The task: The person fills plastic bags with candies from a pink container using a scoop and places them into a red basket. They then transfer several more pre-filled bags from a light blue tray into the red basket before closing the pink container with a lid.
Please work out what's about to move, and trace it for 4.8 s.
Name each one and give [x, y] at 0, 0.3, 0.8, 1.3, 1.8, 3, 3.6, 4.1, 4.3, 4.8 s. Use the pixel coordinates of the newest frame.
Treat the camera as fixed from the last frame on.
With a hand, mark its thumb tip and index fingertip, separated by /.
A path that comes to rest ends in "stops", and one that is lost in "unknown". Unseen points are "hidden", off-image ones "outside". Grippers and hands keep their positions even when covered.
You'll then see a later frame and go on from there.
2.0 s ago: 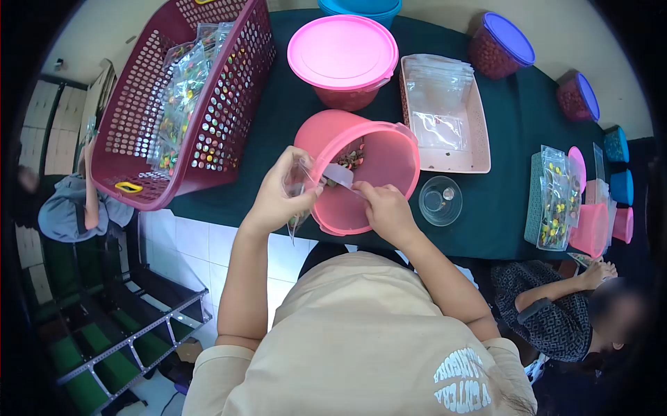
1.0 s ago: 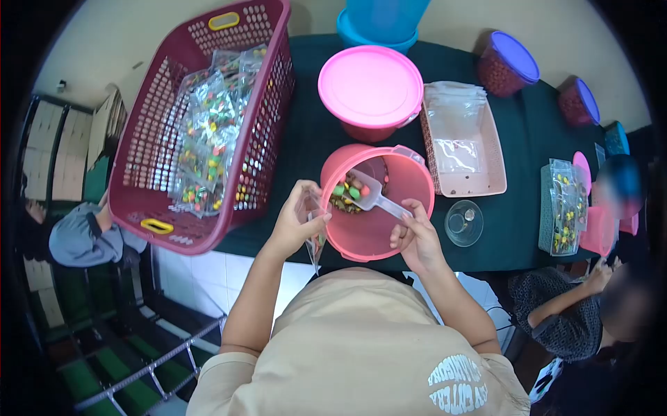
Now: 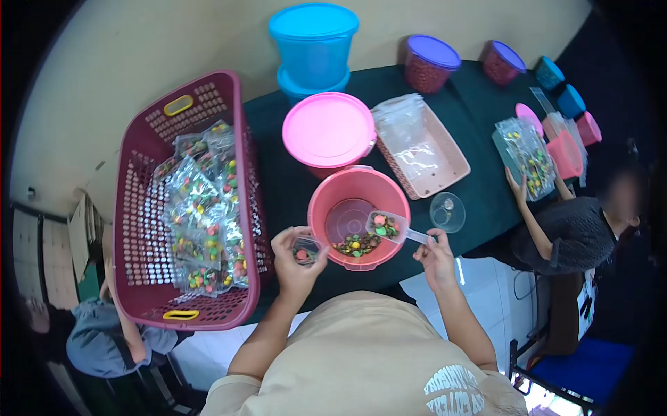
translucent plastic scoop: [396, 229] [382, 235] [351, 255] [368, 228] [383, 221] [455, 212] [452, 221] stops
clear zip bag of candies: [305, 252] [325, 250] [342, 264] [322, 264] [304, 262] [373, 247] [345, 257] [299, 293] [316, 268] [341, 257]
round pink lid: [328, 130] [328, 130] [328, 130] [328, 130] [328, 130] [328, 130] [328, 130] [356, 193] [363, 216] [364, 225]
left hand: [327, 250]/[296, 230] [343, 258]/[317, 230] [367, 280]/[363, 239] [345, 270]/[345, 238] [312, 237]/[287, 225] [290, 271]/[292, 211] [327, 261]/[269, 224] [284, 292]/[236, 263] [305, 264]/[272, 240] [317, 268]/[306, 224]
right hand: [432, 238]/[429, 234] [431, 228]/[428, 221] [377, 249]/[366, 231] [430, 222]/[426, 200] [405, 227]/[400, 220] [468, 225]/[468, 222] [406, 193]/[402, 174] [383, 236]/[379, 230] [396, 262]/[392, 256] [390, 274]/[386, 266]

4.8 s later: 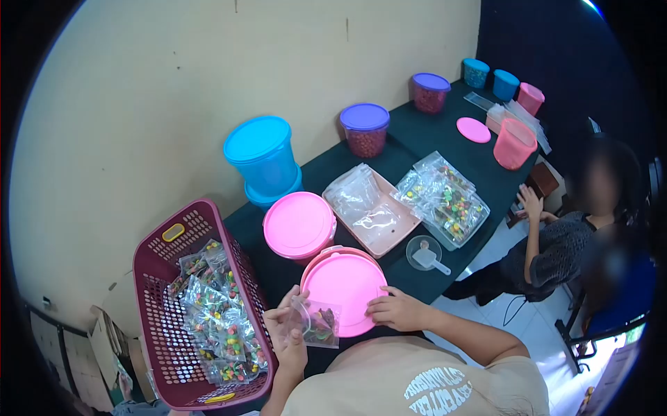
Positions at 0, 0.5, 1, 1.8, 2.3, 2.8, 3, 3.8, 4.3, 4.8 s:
clear zip bag of candies: [315, 322] [298, 324] [295, 322] [350, 321] [368, 305] [390, 288] [402, 281] [414, 285] [376, 295] [393, 273]
left hand: [297, 333]/[286, 307] [280, 340]/[267, 309] [271, 336]/[258, 308] [354, 336]/[336, 314] [360, 309]/[350, 301] [387, 292]/[383, 288] [403, 281]/[397, 279] [409, 294]/[407, 300] [413, 296]/[388, 291] [399, 300]/[395, 296]
right hand: [379, 324]/[372, 320] [378, 320]/[372, 316] [371, 321]/[365, 317] [359, 333]/[351, 309] [379, 310]/[375, 301] [394, 290]/[389, 284] [405, 280]/[401, 274] [418, 265]/[418, 261] [399, 292]/[389, 286] [396, 278]/[386, 252]

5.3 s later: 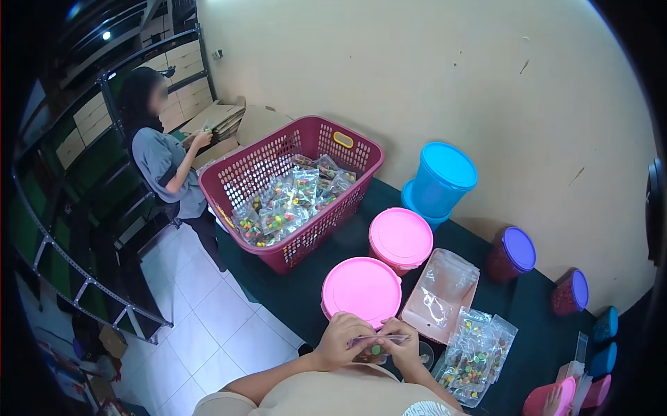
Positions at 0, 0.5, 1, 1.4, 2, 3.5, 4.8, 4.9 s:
clear zip bag of candies: [374, 346] [369, 342] [359, 343] [349, 348] [286, 290] hidden hidden hidden
left hand: [371, 342]/[373, 336] [363, 337]/[360, 335] [348, 336]/[348, 334] [352, 345]/[350, 340] [276, 281]/[276, 277] [293, 264]/[313, 263] [443, 381]/[439, 361] [444, 382]/[439, 362]
right hand: [375, 341]/[379, 336] [385, 337]/[391, 333] [384, 337]/[389, 335] [355, 345]/[361, 341] [308, 292]/[309, 287] [413, 361]/[419, 361] [468, 397]/[472, 391] [466, 398]/[471, 391]

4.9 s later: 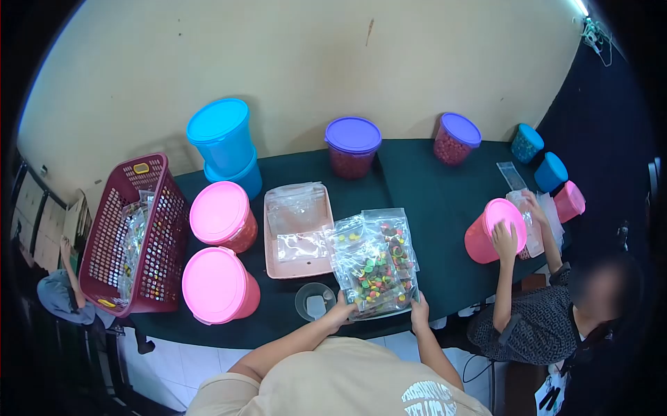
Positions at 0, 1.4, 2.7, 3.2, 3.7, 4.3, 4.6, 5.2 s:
light blue tray: [377, 272] [211, 265] [122, 261] [110, 254] [95, 245] [83, 239] [84, 239] [94, 245]
pile of filled candy bags: [374, 261] [215, 244] [128, 235] [119, 242] [107, 238] [96, 236] [96, 232] [106, 246]
left hand: [360, 307]/[346, 289] [186, 347]/[176, 296] [108, 300]/[114, 278] [107, 292]/[116, 277] [97, 292]/[111, 268] [93, 295]/[103, 262] [94, 293]/[104, 262] [91, 286]/[104, 264]
right hand: [411, 300]/[412, 289] [283, 308]/[285, 270] [119, 279]/[125, 255] [97, 266]/[98, 247] [78, 259]/[85, 238] [59, 266]/[71, 240] [61, 263]/[73, 237] [83, 259]/[86, 238]

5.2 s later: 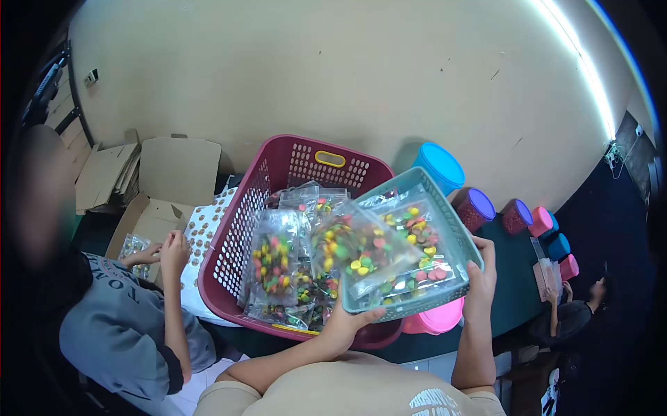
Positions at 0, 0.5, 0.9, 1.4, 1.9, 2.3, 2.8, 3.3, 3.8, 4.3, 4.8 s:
light blue tray: [412, 248] [413, 244] [408, 257] [416, 244] [414, 251] [412, 242] [411, 232] [402, 235] [406, 235] [412, 233] [415, 231]
pile of filled candy bags: [384, 250] [385, 240] [347, 245] [357, 239] [368, 248] [366, 235] [379, 227] [342, 225] [325, 231] stops
left hand: [383, 309]/[361, 274] [379, 319]/[357, 279] [380, 314]/[359, 276] [378, 318]/[359, 275] [377, 319]/[357, 275] [379, 317]/[356, 280] [385, 312]/[354, 272] [392, 303]/[364, 263] [387, 297]/[379, 273] stops
right hand: [468, 265]/[469, 240] [468, 278]/[473, 249] [462, 276]/[462, 249] [468, 281]/[473, 255] [467, 290]/[472, 260] [468, 277]/[472, 247] [473, 277]/[478, 248] [473, 259]/[478, 234] [468, 262]/[472, 233] [467, 269]/[473, 236] [469, 277]/[478, 242]

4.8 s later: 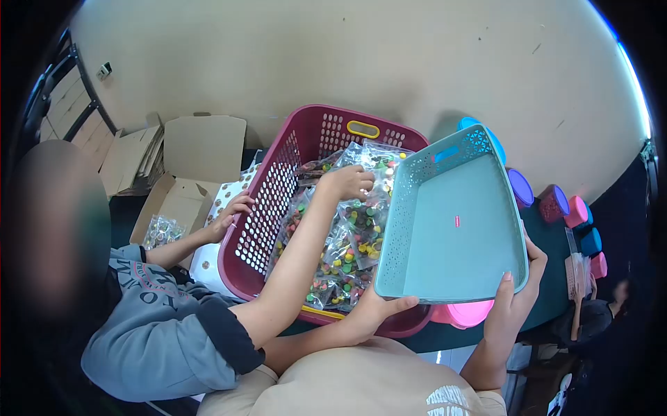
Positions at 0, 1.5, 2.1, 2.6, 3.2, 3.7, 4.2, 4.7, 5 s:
light blue tray: [452, 218] [537, 335] [544, 328] [554, 302] [550, 272] [560, 261] stops
left hand: [416, 300]/[406, 261] [497, 358]/[493, 343] [525, 329]/[518, 334] [538, 305]/[531, 312] [538, 287]/[527, 287] [561, 283]/[549, 276] [520, 332]/[512, 320] [491, 305]/[487, 292] [475, 295]/[472, 281]
right hand: [508, 280]/[521, 239] [529, 378]/[534, 366] [535, 361]/[530, 355] [552, 329]/[548, 325] [556, 288]/[552, 289] [562, 284]/[561, 282] [548, 289]/[550, 286] [516, 285]/[517, 281] [500, 277]/[500, 269]

